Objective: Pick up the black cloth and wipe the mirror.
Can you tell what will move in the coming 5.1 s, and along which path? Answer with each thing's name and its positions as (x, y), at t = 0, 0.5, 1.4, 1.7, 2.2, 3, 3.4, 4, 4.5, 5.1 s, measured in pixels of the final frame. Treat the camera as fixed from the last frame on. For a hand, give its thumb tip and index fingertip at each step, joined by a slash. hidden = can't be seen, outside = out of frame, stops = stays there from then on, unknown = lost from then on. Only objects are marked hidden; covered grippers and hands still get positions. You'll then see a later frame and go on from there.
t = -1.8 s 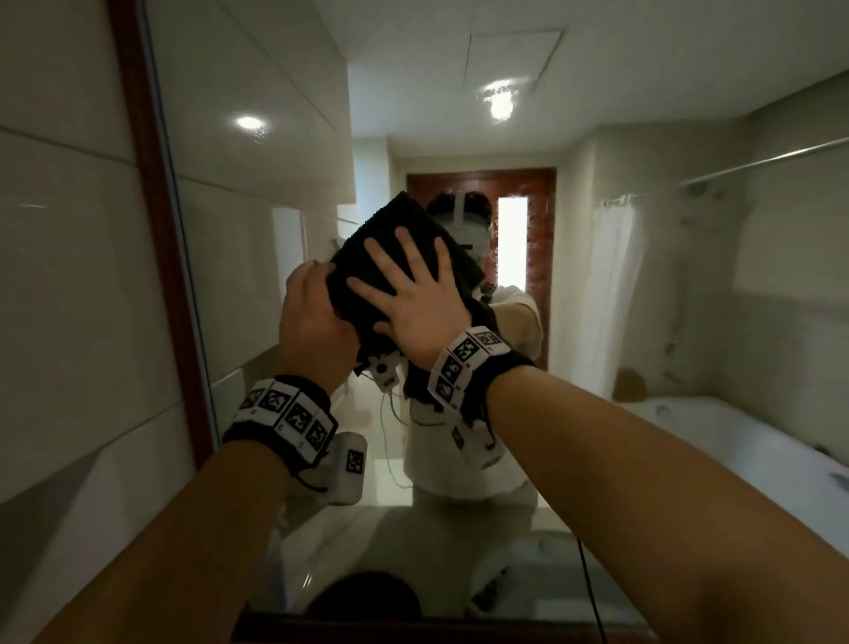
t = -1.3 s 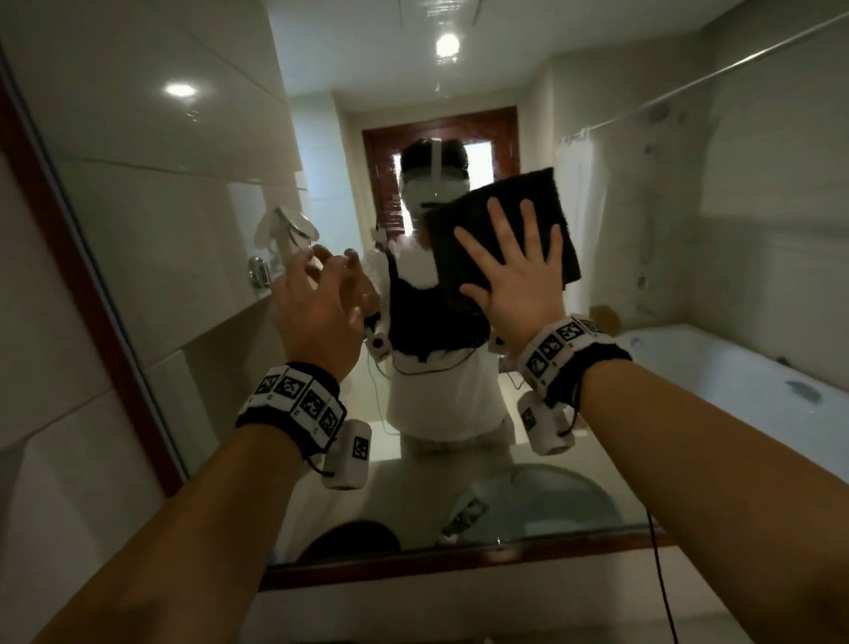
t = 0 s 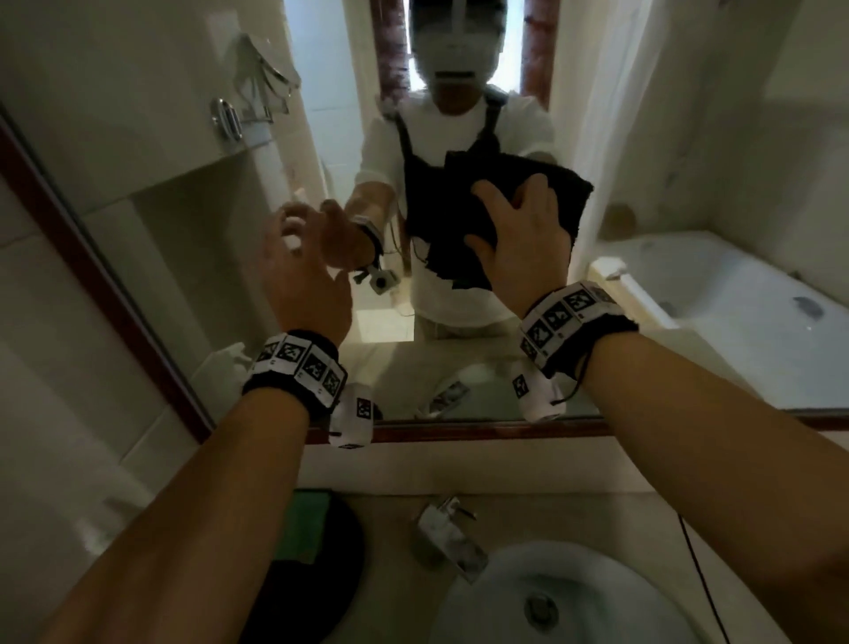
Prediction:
black cloth: (515, 215) (389, 276) (620, 319) (601, 332) (453, 348) (370, 359) (397, 384) (512, 397) (578, 398) (557, 433)
left hand: (345, 271)/(320, 219) (310, 292)/(310, 239) (405, 336)/(372, 290) (378, 360)/(349, 318) (336, 388)/(338, 333) (319, 384)/(318, 341) (333, 417)/(327, 367) (377, 423)/(359, 367) (402, 422)/(375, 372) (402, 422)/(375, 372)
right hand: (472, 238)/(480, 191) (375, 301)/(368, 261) (601, 340)/(611, 308) (581, 354)/(589, 324) (435, 369)/(434, 342) (363, 387)/(345, 352) (396, 413)/(375, 382) (503, 419)/(503, 395) (577, 407)/(594, 407) (566, 426)/(590, 420)

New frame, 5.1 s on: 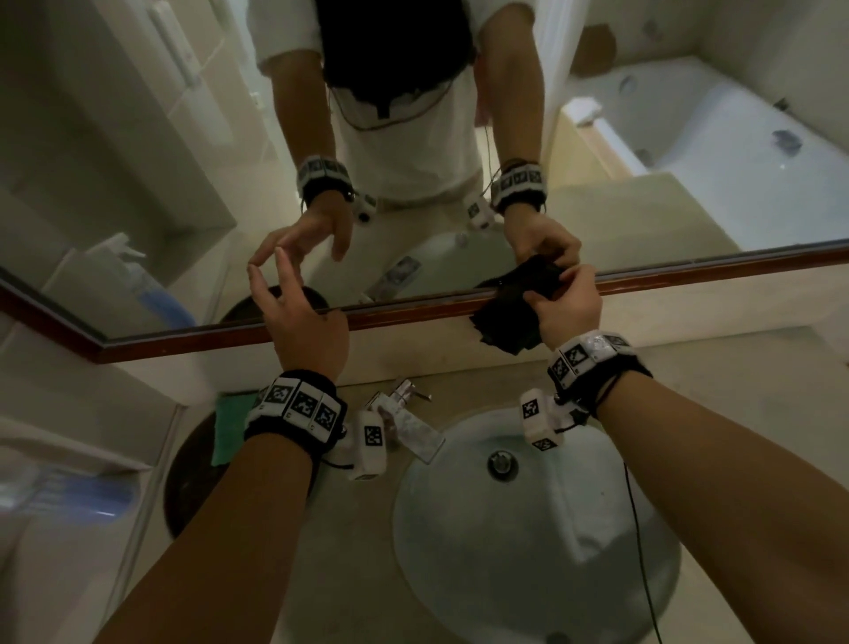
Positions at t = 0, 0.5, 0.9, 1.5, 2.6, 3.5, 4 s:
black cloth: (517, 303) (535, 266) (527, 278) (385, 297) (367, 130) outside (711, 61)
left hand: (329, 310)/(280, 250) (330, 311)/(282, 249) (329, 314)/(283, 251) (287, 320)/(262, 259) (208, 210)/(182, 130) (484, 36)/outside (479, 57)/outside
right hand: (528, 294)/(556, 284) (584, 249)/(586, 252) (545, 265)/(567, 265) (404, 286)/(416, 289) (353, 122)/(364, 77) outside (684, 65)/(714, 12)

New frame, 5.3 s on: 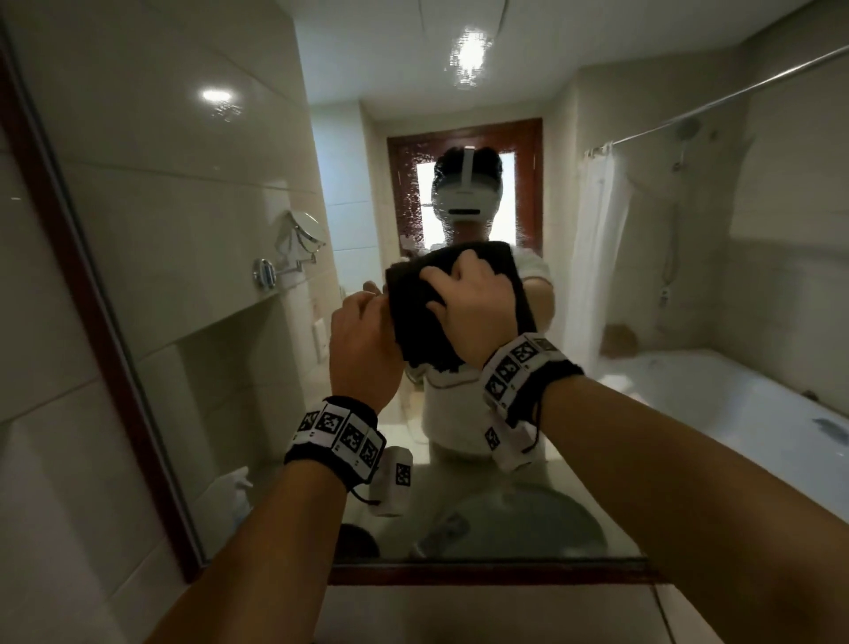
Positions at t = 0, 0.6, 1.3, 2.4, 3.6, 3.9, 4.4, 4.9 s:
black cloth: (451, 303) (520, 248) outside (818, 434) (812, 498) (771, 613) outside outside
left hand: (393, 322)/(392, 302) (406, 353)/(404, 303) (649, 326)/(658, 269) (686, 377)/(696, 314) (722, 485)/(701, 432) (767, 596)/(707, 512) outside outside
right hand: (432, 303)/(431, 276) (487, 251)/(484, 215) outside (778, 437)/(775, 417) (801, 498)/(809, 493) (742, 573)/(749, 564) outside outside

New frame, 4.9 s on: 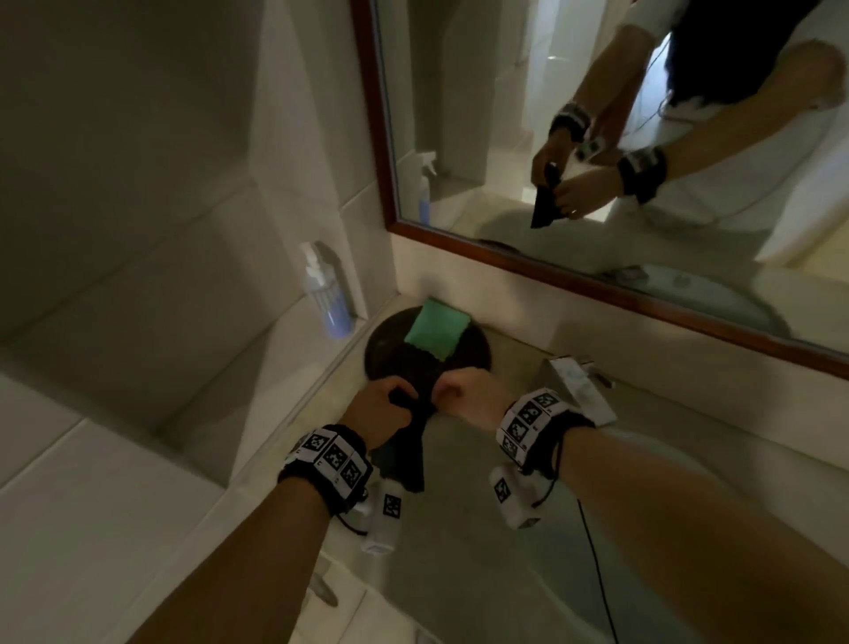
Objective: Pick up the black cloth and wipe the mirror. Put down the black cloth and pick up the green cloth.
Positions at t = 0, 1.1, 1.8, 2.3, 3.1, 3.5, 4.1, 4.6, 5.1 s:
black cloth: (409, 438) (352, 438) (352, 438) (352, 438) (352, 438) hidden hidden hidden hidden
green cloth: (438, 328) (438, 328) (430, 324) (455, 325) outside outside hidden hidden hidden
left hand: (402, 419)/(418, 399) (371, 363)/(377, 352) (375, 356)/(384, 345) (443, 317)/(428, 293) outside outside unknown
right hand: (439, 400)/(431, 401) (455, 331)/(452, 318) (447, 322)/(443, 314) (466, 305)/(457, 303) outside outside unknown

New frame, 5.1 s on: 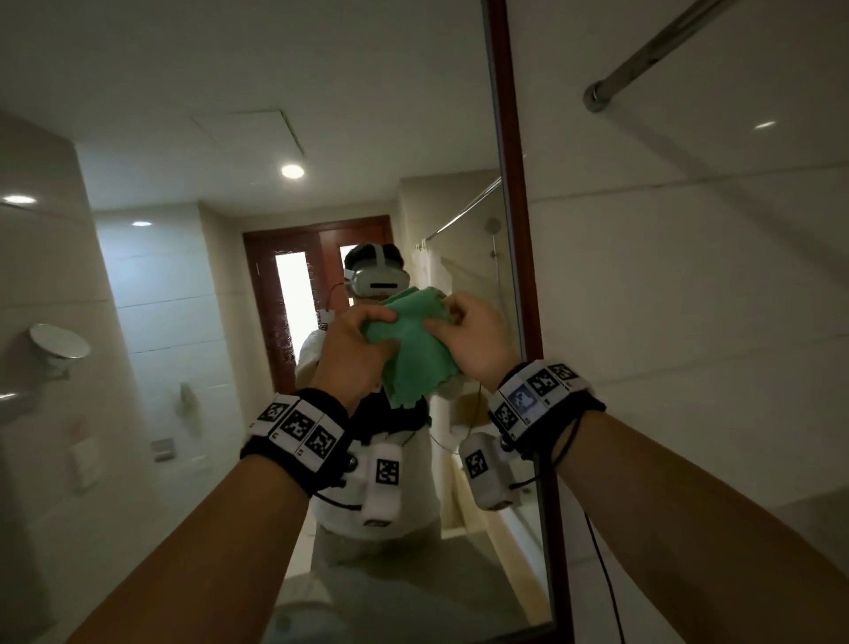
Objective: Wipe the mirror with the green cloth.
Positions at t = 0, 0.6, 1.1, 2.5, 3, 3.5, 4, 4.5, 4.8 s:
green cloth: (414, 348) (461, 284) (472, 258) (281, 294) (312, 337) (476, 289) (375, 260) (373, 285) (370, 292)
left hand: (392, 345)/(395, 322) (442, 326)/(446, 291) (355, 310)/(361, 291) (178, 358)/(170, 320) (210, 370)/(210, 328) (245, 382)/(234, 335) (237, 379)/(221, 337) stops
right hand: (427, 321)/(434, 319) (475, 275)/(481, 249) (440, 284)/(446, 253) (266, 342)/(245, 295) (297, 378)/(281, 339) (444, 305)/(460, 266) (345, 283)/(354, 241) (347, 313)/(353, 270) (341, 323)/(343, 274)

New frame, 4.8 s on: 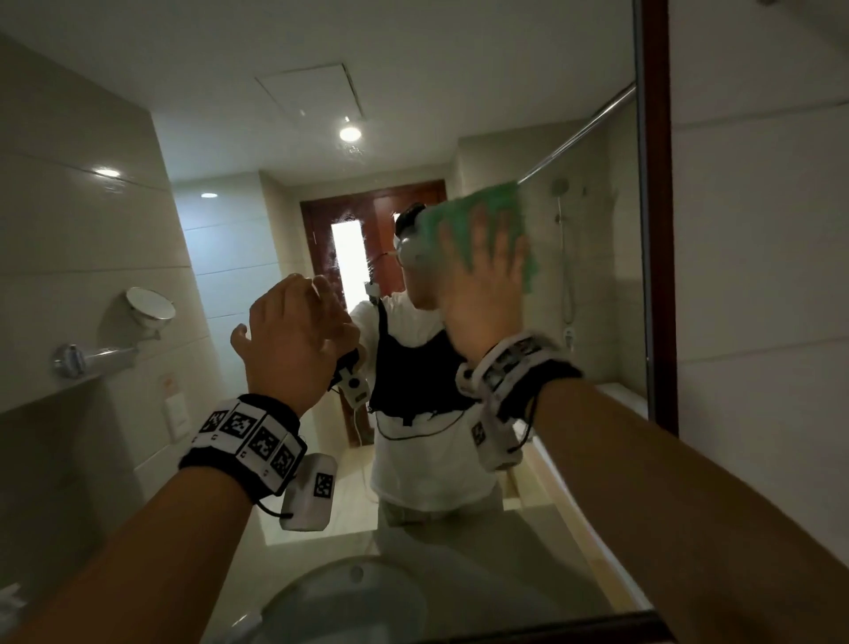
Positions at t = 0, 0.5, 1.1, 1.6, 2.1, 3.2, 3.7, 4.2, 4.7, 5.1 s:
green cloth: (478, 242) (548, 197) (410, 292) (606, 266) (606, 319) (410, 391) (611, 381) (514, 396) (441, 435) (618, 432)
left hand: (333, 335)/(313, 289) (329, 345)/(315, 292) (356, 340)/(322, 299) (406, 361)/(380, 311) (388, 373)/(365, 322) (334, 435)/(318, 376) (373, 450)/(347, 398) (366, 456)/(346, 392) (359, 464)/(348, 399) (398, 485)/(387, 426)
right hand: (440, 278)/(445, 221) (510, 217)/(528, 169) (394, 343)/(376, 296) (566, 293)/(585, 247) (566, 333)/(591, 294) (386, 429)/(384, 387) (573, 395)/(595, 356) (477, 427)/(488, 389) (429, 481)/(420, 439) (591, 451)/(602, 411)

